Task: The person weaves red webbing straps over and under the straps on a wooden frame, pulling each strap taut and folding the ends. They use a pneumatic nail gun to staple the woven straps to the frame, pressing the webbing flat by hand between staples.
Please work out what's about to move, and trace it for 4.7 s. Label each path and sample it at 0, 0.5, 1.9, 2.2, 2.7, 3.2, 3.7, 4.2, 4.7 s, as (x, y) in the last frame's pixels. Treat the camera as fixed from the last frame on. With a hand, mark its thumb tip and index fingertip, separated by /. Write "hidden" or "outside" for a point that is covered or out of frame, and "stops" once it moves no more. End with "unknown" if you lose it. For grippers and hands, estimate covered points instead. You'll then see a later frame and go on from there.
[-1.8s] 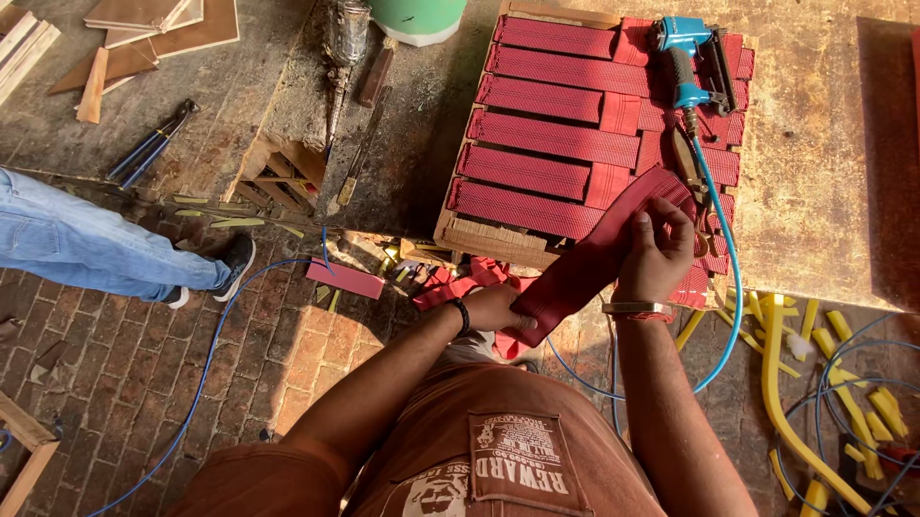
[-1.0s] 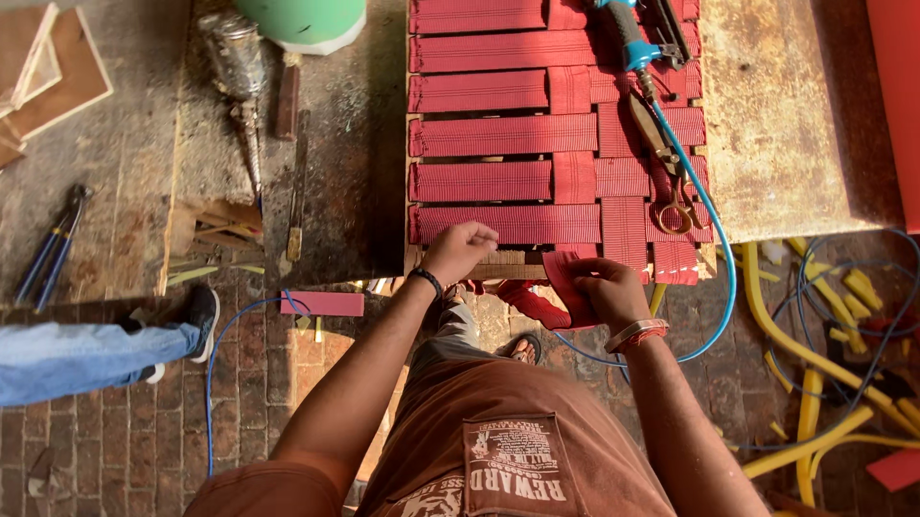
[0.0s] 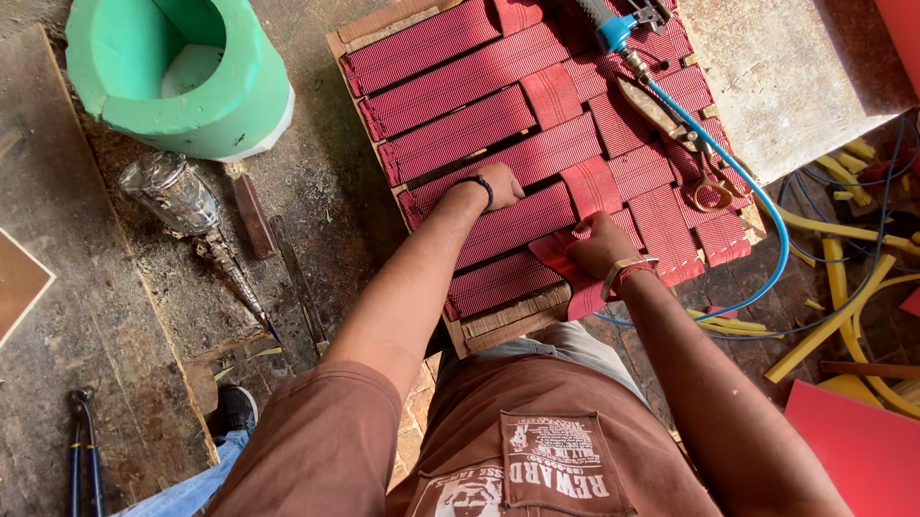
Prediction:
red webbing strap: (569, 270) (566, 269) (547, 263) (544, 263) (540, 264) (545, 230) (538, 236) (535, 248) (529, 216)
left hand: (515, 204)/(529, 196) (508, 204)/(526, 194) (477, 104)/(470, 111) (486, 107)/(468, 117) (478, 109)/(470, 119) outside outside (443, 23)/(439, 25) outside
right hand: (572, 249)/(585, 227) (562, 232)/(580, 214) (482, 187)/(494, 135) (479, 184)/(496, 132) (487, 168)/(494, 128) (512, 135)/(509, 109) (438, 80)/(451, 39) (437, 84)/(463, 44) (469, 58)/(469, 44)

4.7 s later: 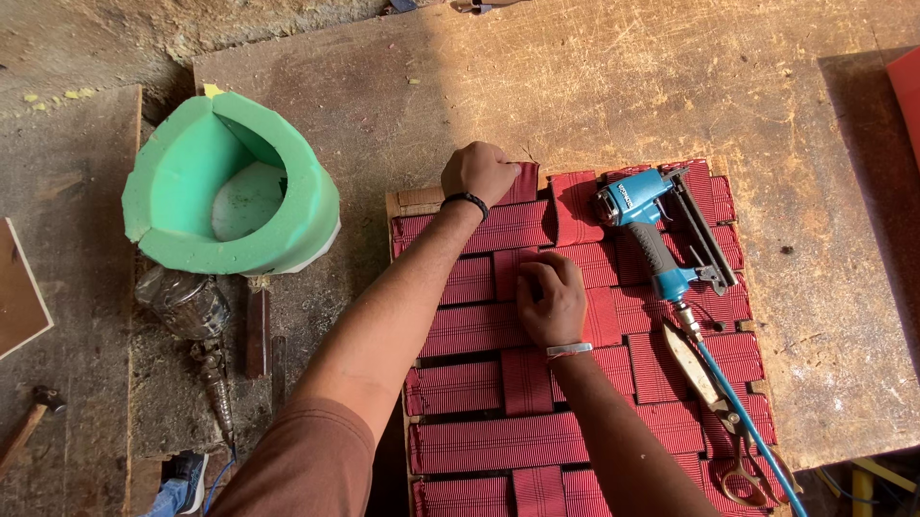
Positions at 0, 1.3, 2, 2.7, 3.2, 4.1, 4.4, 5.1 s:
blue pneumatic staple gun: (660, 230) (660, 230) (659, 215) (580, 195) (560, 193) (555, 193) (549, 195) (682, 255)
left hand: (516, 168)/(506, 171) (516, 188)/(513, 184) (519, 183)/(520, 178) (520, 181)/(522, 178) (483, 179)/(493, 155) (465, 185)/(474, 157) (464, 184)/(473, 158) (544, 315)/(520, 258)
right hand: (523, 278)/(526, 266) (532, 187)/(538, 178) (623, 264)/(681, 224) (564, 217)/(571, 218) (547, 219)/(550, 221) (542, 221)/(551, 223) (537, 222)/(545, 222) (663, 315)/(674, 288)

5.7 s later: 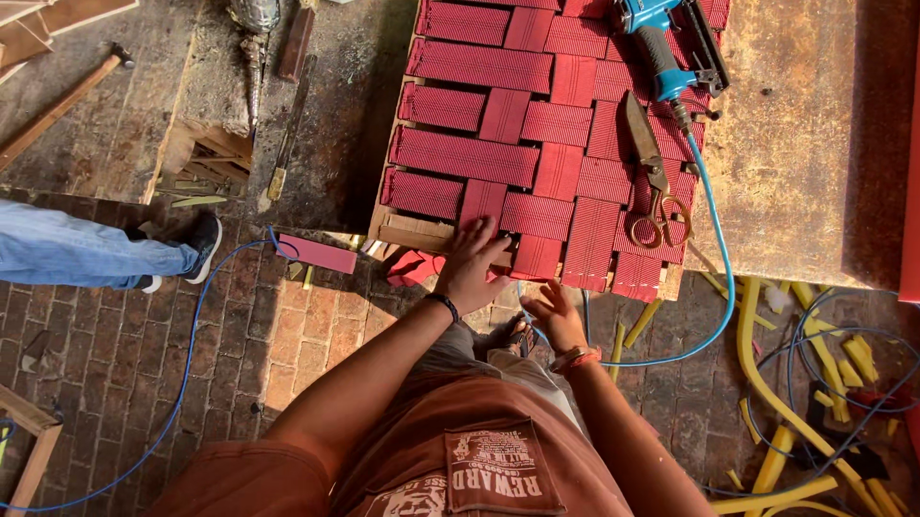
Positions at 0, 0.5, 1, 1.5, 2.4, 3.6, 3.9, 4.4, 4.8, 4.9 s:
red webbing strap: (556, 172) (540, 274) (534, 265) (535, 248) (540, 255) (543, 246) (541, 241) (541, 248) (542, 260) (543, 261)
left hand: (508, 275)/(506, 240) (526, 273)/(527, 278) (539, 266)/(547, 275) (543, 265)/(536, 287) (533, 316)/(533, 296) (554, 259)/(547, 281) (552, 261)/(542, 287) (550, 271)/(544, 296) (555, 284)/(543, 300) (555, 287)/(541, 304)
right hand: (530, 295)/(542, 281) (536, 296)/(525, 299) (506, 385)/(504, 384) (567, 275)/(568, 219) (541, 269)/(531, 289) (561, 302)/(576, 256) (553, 273)/(553, 206) (542, 275)/(550, 203) (626, 137)/(668, 87) (618, 135)/(668, 79)

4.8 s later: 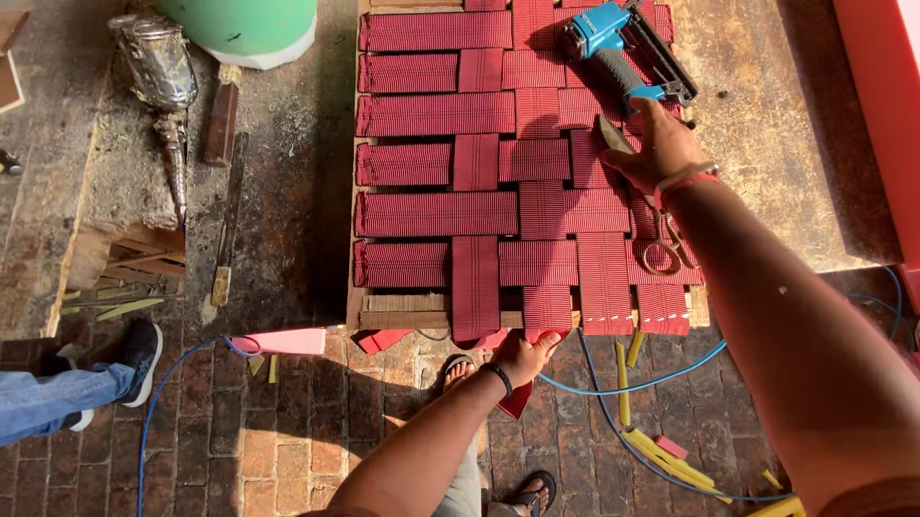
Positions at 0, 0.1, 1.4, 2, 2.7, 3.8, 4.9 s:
blue pneumatic staple gun: (627, 60) (627, 60) (622, 390) (602, 385) (598, 359) (576, 224) (576, 224)
left hand: (565, 332)/(554, 351) (565, 335)/(553, 355) (567, 339)/(550, 359) (556, 355)/(552, 359) (567, 364)/(568, 354) (489, 250)/(489, 263) (492, 320)/(493, 340)
right hand: (605, 165)/(636, 109) (594, 163)/(630, 101) (605, 424)/(618, 429) (583, 410)/(588, 406) (576, 386)/(593, 384) (511, 295)/(510, 300) (508, 302)/(519, 237)

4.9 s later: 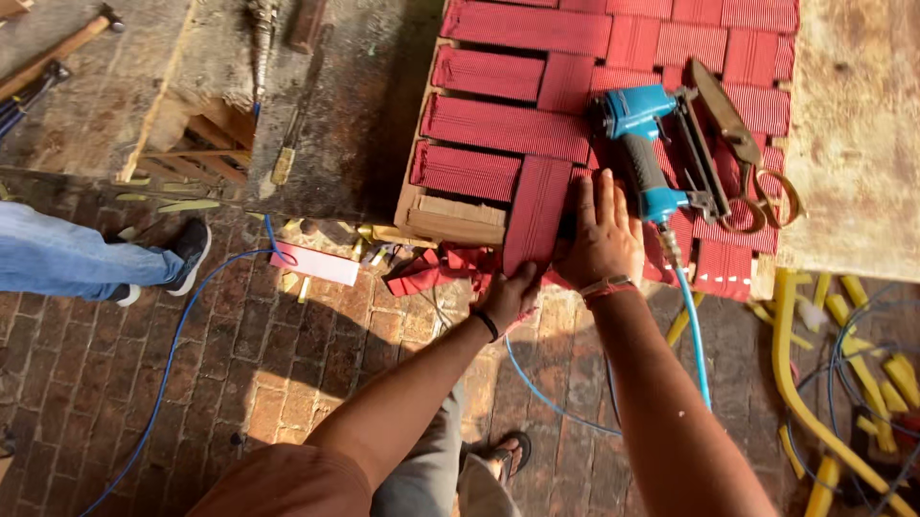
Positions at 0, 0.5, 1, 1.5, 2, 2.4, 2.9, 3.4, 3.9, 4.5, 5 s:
blue pneumatic staple gun: (654, 146) (654, 146) (654, 146) (654, 146) (654, 146) (654, 146) (654, 146) (654, 146) (651, 132) (587, 322) (576, 316)
red webbing strap: (536, 213) (542, 215) (540, 224) (537, 226) (542, 206) (536, 205) (538, 214) (537, 211) (543, 228) (549, 234) (556, 235)
left hand: (536, 260)/(533, 280) (546, 267)/(551, 279) (535, 312)/(535, 307) (524, 209)/(546, 241) (545, 248)/(547, 269) (547, 242)/(547, 263) (543, 292)/(541, 263) (545, 256)/(547, 272) (544, 280)/(544, 287) (551, 292)/(560, 294) (556, 295)/(553, 310)
right hand: (558, 240)/(587, 171) (546, 285)/(562, 268) (546, 257)/(526, 270) (538, 286)/(522, 292) (517, 296)/(513, 303) (545, 245)/(559, 166) (546, 266)/(560, 168) (551, 260)/(555, 175) (610, 173)/(683, 116) (563, 348)/(579, 359) (552, 340)/(567, 342)

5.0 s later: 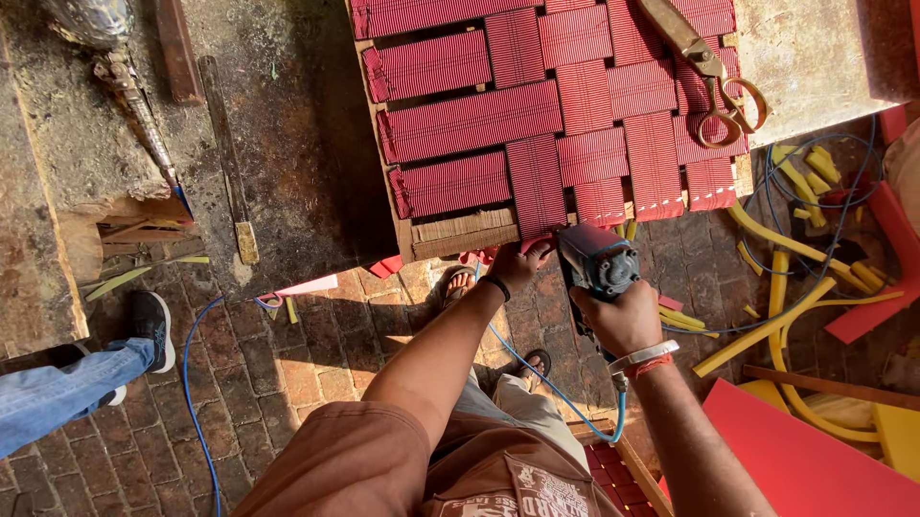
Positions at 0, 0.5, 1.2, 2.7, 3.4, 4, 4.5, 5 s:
blue pneumatic staple gun: (598, 270) (573, 273) (623, 290) (773, 24) stops
large brass-handled scissors: (704, 62) (704, 62) (704, 62) (681, 25) (734, 216) (629, 194) (612, 192) (618, 185)
red webbing strap: (536, 184) (538, 181) (534, 183) (494, 161) (494, 161) (494, 161) (494, 161) (479, 163)
red webbing strap: (599, 203) (599, 203) (599, 203) (599, 203) (571, 190) (552, 176) (541, 173) (535, 168)
left hand: (554, 237)/(553, 249) (551, 233)/(553, 235) (528, 277)/(520, 265) (551, 190)/(529, 161) (578, 219)/(548, 223) (562, 216)/(552, 219) (556, 217)/(544, 225) (490, 213)/(446, 218)
right hand: (580, 293)/(590, 286) (560, 295)/(575, 293) (600, 309)/(621, 314) (660, 105)/(668, 56) (754, 251)/(774, 251) (662, 205)/(665, 198) (644, 210)/(653, 192) (663, 190)/(667, 184)

